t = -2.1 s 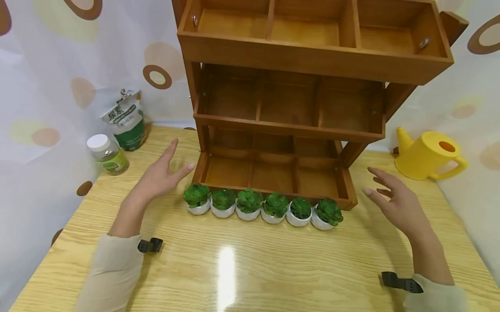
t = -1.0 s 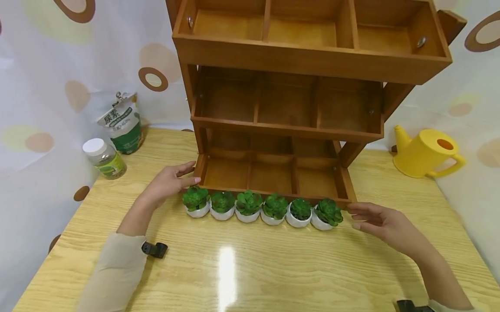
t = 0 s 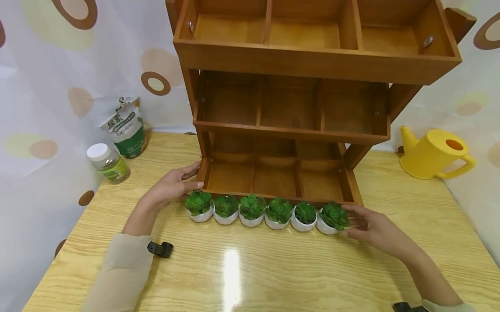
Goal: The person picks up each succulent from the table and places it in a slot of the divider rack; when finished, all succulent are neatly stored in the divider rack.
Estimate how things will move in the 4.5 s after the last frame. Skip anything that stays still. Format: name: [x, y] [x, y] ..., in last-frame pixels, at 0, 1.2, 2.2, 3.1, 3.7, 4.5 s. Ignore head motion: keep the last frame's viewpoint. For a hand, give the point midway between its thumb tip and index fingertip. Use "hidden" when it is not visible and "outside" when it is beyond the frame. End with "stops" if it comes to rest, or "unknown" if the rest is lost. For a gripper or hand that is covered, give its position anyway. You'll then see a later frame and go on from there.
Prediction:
green succulent in white pot: [332, 218] [332, 221] [351, 203] [346, 188] [340, 182] [328, 176]
right hand: [341, 215] [332, 218] [353, 202] [348, 185] [343, 180] [331, 173]

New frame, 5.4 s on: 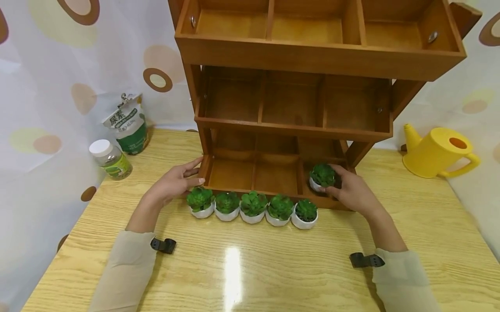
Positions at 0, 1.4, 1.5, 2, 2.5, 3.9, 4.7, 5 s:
right hand: [328, 176] [335, 171] [337, 169] [343, 169] [345, 185] [324, 205] [316, 208] [315, 209]

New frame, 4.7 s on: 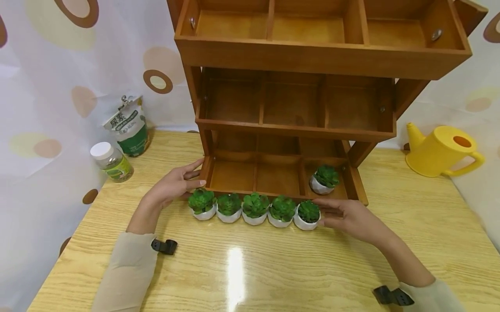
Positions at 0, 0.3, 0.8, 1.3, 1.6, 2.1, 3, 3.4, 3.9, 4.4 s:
small dark succulent in white pot: [307, 215] [307, 215] [308, 218] [307, 220] [307, 221] [309, 220] [318, 211] [316, 208] [308, 198] [301, 190]
right hand: [318, 209] [318, 210] [313, 213] [310, 216] [310, 217] [311, 216] [322, 206] [320, 203] [313, 194] [307, 186]

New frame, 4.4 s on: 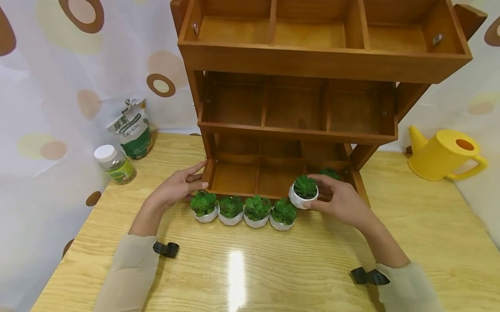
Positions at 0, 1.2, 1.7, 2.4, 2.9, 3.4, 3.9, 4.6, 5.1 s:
small dark succulent in white pot: [303, 192] [284, 180] [276, 181] [276, 179] [279, 179] stops
right hand: [308, 189] [287, 179] [280, 180] [280, 176] [283, 175] [291, 171] [306, 174] [310, 197] [309, 203]

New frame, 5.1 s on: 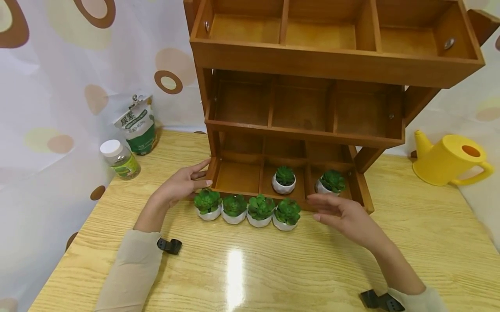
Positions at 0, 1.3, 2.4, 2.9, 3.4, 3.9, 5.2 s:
leafy succulent in white pot: [286, 215] [286, 216] [286, 219] [287, 221] [287, 221] [294, 216] [257, 181]
right hand: [313, 204] [299, 211] [291, 216] [290, 219] [288, 220] [294, 214] [260, 180]

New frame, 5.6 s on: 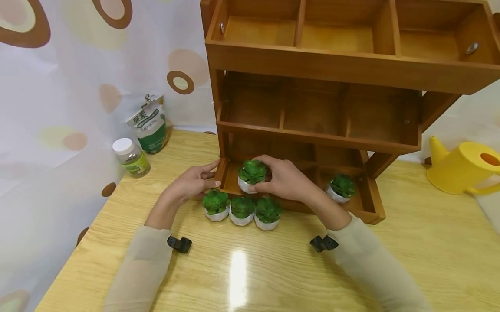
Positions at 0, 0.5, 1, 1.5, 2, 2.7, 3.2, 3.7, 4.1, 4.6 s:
leafy succulent in white pot: [252, 176] [244, 174] [241, 176] [243, 178] stops
right hand: [255, 175] [248, 172] [247, 174] [248, 175] [254, 173] [282, 183] [296, 203] [291, 213] [286, 213] [284, 214]

